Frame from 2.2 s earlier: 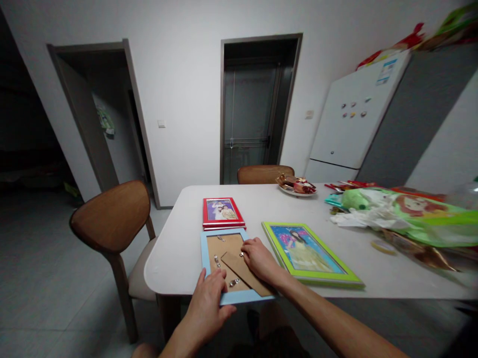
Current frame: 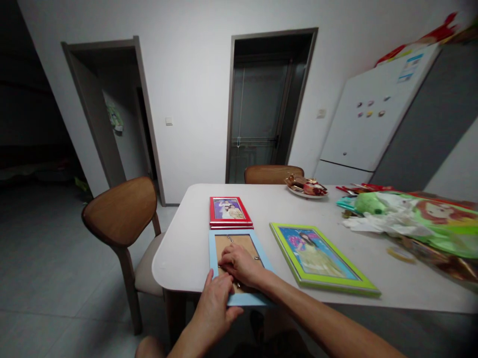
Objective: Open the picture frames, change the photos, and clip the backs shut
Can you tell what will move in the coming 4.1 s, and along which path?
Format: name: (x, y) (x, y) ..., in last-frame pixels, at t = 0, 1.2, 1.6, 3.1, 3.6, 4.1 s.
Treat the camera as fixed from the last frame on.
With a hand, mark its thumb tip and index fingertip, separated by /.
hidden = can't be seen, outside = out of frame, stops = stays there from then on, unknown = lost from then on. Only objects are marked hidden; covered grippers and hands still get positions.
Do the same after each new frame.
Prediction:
light blue picture frame: (239, 266) (241, 260) (282, 236) (318, 249) stops
red picture frame: (229, 210) (229, 210) (229, 210) (229, 209) (233, 208) (237, 259)
left hand: (239, 310)/(240, 284) (237, 298)/(241, 288) (295, 271)/(270, 242) unknown
right hand: (222, 263)/(220, 269) (282, 260)/(275, 249) (294, 242)/(280, 235) (252, 219)/(258, 216) (263, 225)/(259, 223) (233, 293)/(230, 284)

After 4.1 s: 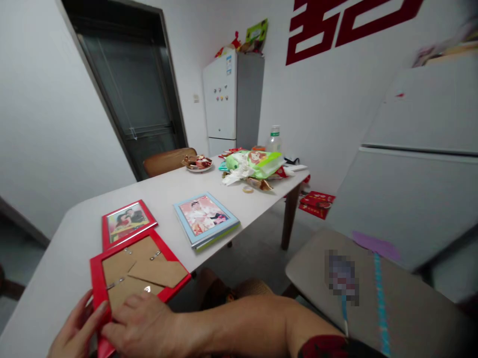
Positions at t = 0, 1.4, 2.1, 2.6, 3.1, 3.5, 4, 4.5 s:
red picture frame: (137, 278) (136, 287) (137, 286) (133, 288) (131, 288) (134, 288) (142, 283) (124, 286)
brown frame backing board: (137, 275) (137, 275) (137, 275) (130, 289) (124, 285) (44, 334) outside outside
purple wedding photo with beige card: hidden hidden hidden hidden hidden (137, 283) (137, 283) (118, 276)
right hand: (112, 342)/(111, 331) (105, 292)/(112, 291) (129, 284)/(119, 282) (134, 305)/(128, 293) (134, 286)/(124, 272) (137, 271)/(134, 257) (158, 257)/(156, 238) (130, 261)/(137, 232)

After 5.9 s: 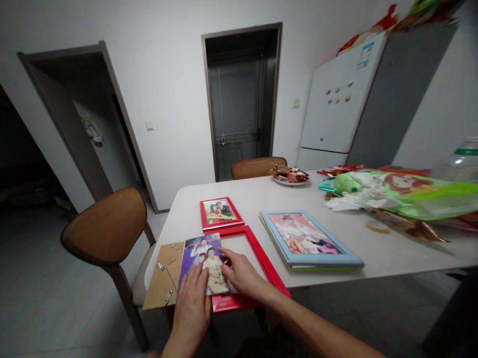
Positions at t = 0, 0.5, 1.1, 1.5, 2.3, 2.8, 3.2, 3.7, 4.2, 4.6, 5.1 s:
brown frame backing board: (170, 272) (170, 272) (170, 272) (170, 272) (175, 273) (178, 264) (234, 264) stops
purple wedding photo with beige card: (205, 265) (209, 252) (247, 258) (238, 259) (236, 262) (238, 261) hidden hidden hidden hidden hidden
left hand: (203, 295)/(210, 270) (193, 260)/(191, 248) (227, 284)/(221, 263) (233, 297)/(230, 274) (175, 309)/(173, 279) (177, 289)/(175, 270) (238, 294)/(237, 274) (241, 307)/(237, 288) (230, 306)/(230, 291) (230, 305)/(229, 287) (227, 305)/(225, 276)
right hand: (223, 266)/(215, 249) (228, 249)/(222, 243) (255, 240)/(245, 235) (244, 240)/(239, 239) (219, 258)/(218, 250) (194, 288)/(188, 264) (263, 280)/(251, 265) (256, 276)/(247, 266) (246, 256)/(247, 256) (246, 254)/(247, 257) (240, 290)/(235, 290)

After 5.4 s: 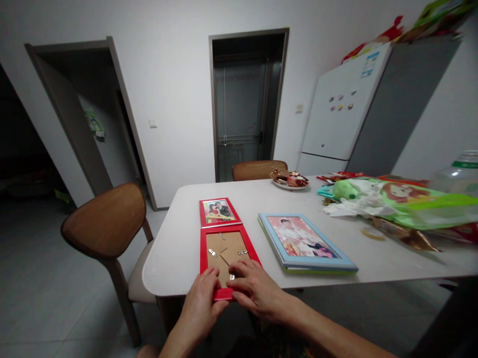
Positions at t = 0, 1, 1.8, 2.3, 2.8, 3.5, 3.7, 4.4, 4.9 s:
red picture frame: (231, 261) (229, 263) (232, 272) (229, 248) (275, 227) (304, 234) stops
brown frame backing board: (229, 259) (228, 261) (231, 270) (229, 246) hidden hidden hidden hidden hidden
purple wedding photo with beige card: hidden hidden hidden hidden (282, 223) (306, 232) (301, 234) stops
red picture frame: (219, 212) (219, 212) (219, 212) (219, 212) (219, 212) (219, 212) (219, 212) (221, 220) (228, 246)
couple photo with white back: (218, 211) (218, 211) (218, 211) (218, 211) (218, 211) (218, 211) (218, 211) (221, 219) (228, 243)
left hand: (223, 301)/(221, 273) (220, 306)/(220, 274) (220, 321)/(224, 287) (227, 285)/(227, 270) (267, 241)/(257, 230) (276, 268)/(272, 255) (251, 260)/(248, 250) (224, 263)/(223, 247) (245, 289)/(247, 270)
right hand: (234, 294)/(232, 293) (217, 255)/(213, 255) (227, 231)/(228, 237) (253, 241)/(245, 241) (301, 224)/(296, 212) (320, 227)/(313, 218) (291, 224)/(284, 215) (227, 247)/(218, 235) (256, 252)/(247, 244)

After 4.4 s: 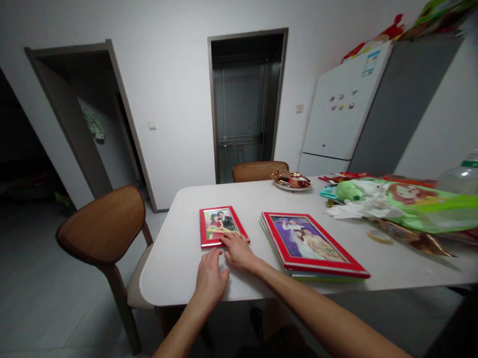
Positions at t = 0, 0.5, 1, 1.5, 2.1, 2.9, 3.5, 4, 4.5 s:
red picture frame: (222, 225) (229, 253) (216, 251) (218, 264) (220, 267) (221, 269) (222, 268) stops
brown frame backing board: hidden hidden (217, 248) (218, 263) (220, 267) (220, 267) (220, 267) (220, 267) (221, 261)
couple photo with white back: (221, 224) (229, 250) hidden hidden hidden hidden hidden hidden hidden
left hand: (225, 271)/(224, 253) (247, 299)/(250, 279) (204, 252)/(194, 236) (204, 298)/(198, 279) (218, 314)/(214, 296) (217, 316)/(213, 302) (217, 315)/(212, 301) (217, 312)/(213, 289) (218, 304)/(214, 282)
right hand: (228, 253)/(219, 241) (259, 260)/(249, 251) (233, 261)/(229, 244) (232, 285)/(223, 273) (221, 289)/(217, 291) (211, 247)/(212, 248) (227, 249)/(219, 239) (238, 255)/(234, 257) (232, 271)/(226, 255)

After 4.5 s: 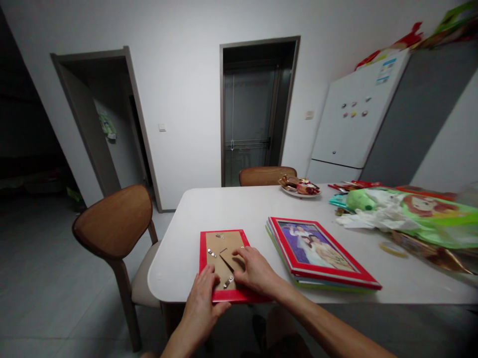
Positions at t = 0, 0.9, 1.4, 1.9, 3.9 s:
brown frame backing board: (228, 261) (176, 267) stops
couple photo with white back: hidden (230, 262) (233, 254) (198, 253) (235, 255)
left hand: (224, 302)/(220, 280) (161, 271)/(158, 264) (224, 281)/(222, 259) (190, 258)/(186, 243) (210, 261)/(204, 249)
right hand: (238, 271)/(232, 255) (255, 261)/(250, 248) (251, 250)/(252, 230) (253, 253)/(252, 235) (246, 247)/(238, 238)

